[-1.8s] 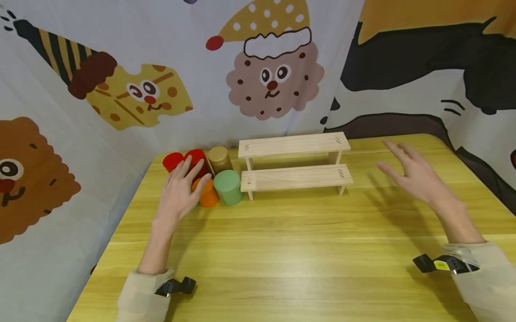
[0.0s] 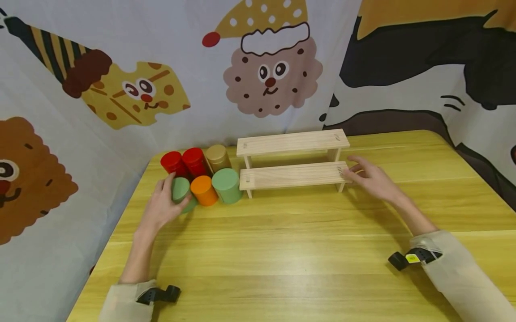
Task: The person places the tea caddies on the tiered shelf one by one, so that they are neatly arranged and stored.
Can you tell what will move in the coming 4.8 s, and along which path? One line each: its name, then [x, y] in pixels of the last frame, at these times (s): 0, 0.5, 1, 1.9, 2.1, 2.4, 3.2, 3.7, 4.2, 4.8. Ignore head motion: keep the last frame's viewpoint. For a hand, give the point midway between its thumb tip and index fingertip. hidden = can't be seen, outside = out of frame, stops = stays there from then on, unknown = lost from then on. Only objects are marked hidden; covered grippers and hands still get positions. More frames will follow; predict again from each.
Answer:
green round tea caddy: [183, 194] [183, 194] [181, 195] [173, 186] [171, 183] [171, 178] [198, 172] [220, 170] [242, 168] [268, 168]
left hand: [181, 184] [181, 188] [181, 190] [174, 181] [172, 178] [172, 173] [200, 168] [225, 166] [247, 164] [273, 163]

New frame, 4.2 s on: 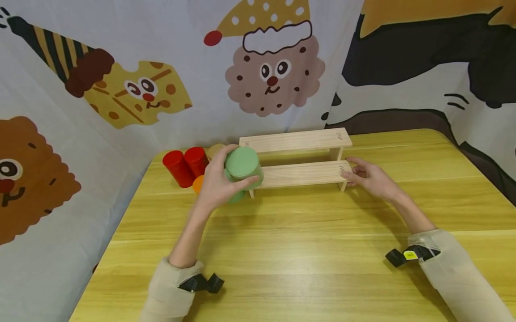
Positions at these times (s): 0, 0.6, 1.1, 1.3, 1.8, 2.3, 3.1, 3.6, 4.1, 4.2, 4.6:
green round tea caddy: [244, 167] [270, 167] [287, 165] [292, 165] [304, 163] [316, 163] [324, 161] stops
left hand: [249, 163] [275, 162] [293, 160] [298, 159] [310, 158] [322, 157] [331, 156] [332, 154] [333, 154] [333, 154] [329, 152]

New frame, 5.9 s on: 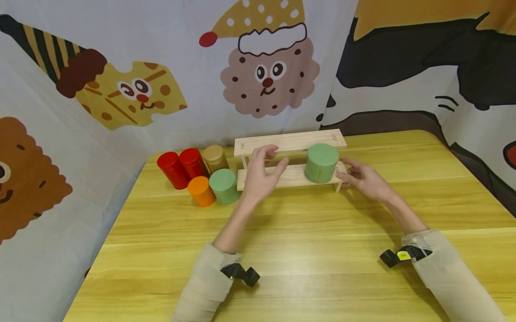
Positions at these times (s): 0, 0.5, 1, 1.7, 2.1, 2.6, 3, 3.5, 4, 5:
small orange tea caddy: [202, 191] [202, 191] [202, 191] [202, 191] [202, 191] [202, 191] [201, 190] [196, 186] [193, 178] [219, 170]
left hand: [284, 154] [266, 159] [245, 165] [215, 172] [205, 179] [203, 185] [202, 186] [198, 180] [196, 173] [223, 165]

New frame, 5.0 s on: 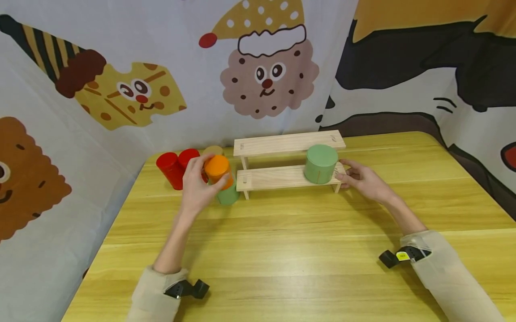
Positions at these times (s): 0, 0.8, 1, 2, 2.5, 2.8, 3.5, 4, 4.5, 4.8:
small orange tea caddy: [218, 171] [242, 169] [250, 169] [282, 167] [289, 165] stops
left hand: [222, 166] [246, 164] [254, 163] [287, 159] [294, 159] [296, 160] [298, 158] [295, 157] [286, 159] [276, 161]

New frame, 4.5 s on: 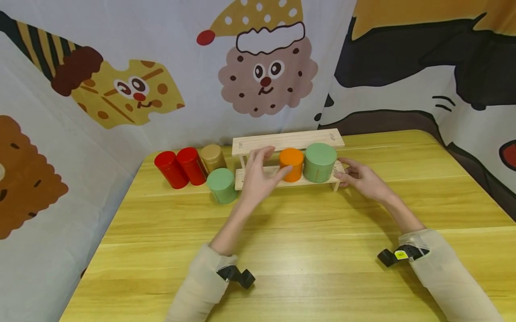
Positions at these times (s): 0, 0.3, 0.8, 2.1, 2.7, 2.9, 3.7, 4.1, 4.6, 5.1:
green round tea caddy: [222, 185] [222, 185] [222, 185] [222, 185] [222, 186] [220, 183] [218, 176] [224, 171] [240, 167] [254, 165]
left hand: [284, 158] [275, 160] [257, 164] [225, 179] [224, 179] [222, 177] [221, 169] [228, 164] [243, 160] [256, 157]

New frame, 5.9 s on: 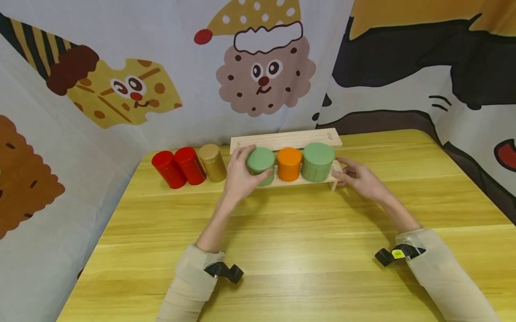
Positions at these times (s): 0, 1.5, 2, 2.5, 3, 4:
left hand: [265, 158] [245, 150] [221, 149] [188, 151] [162, 157] [161, 161]

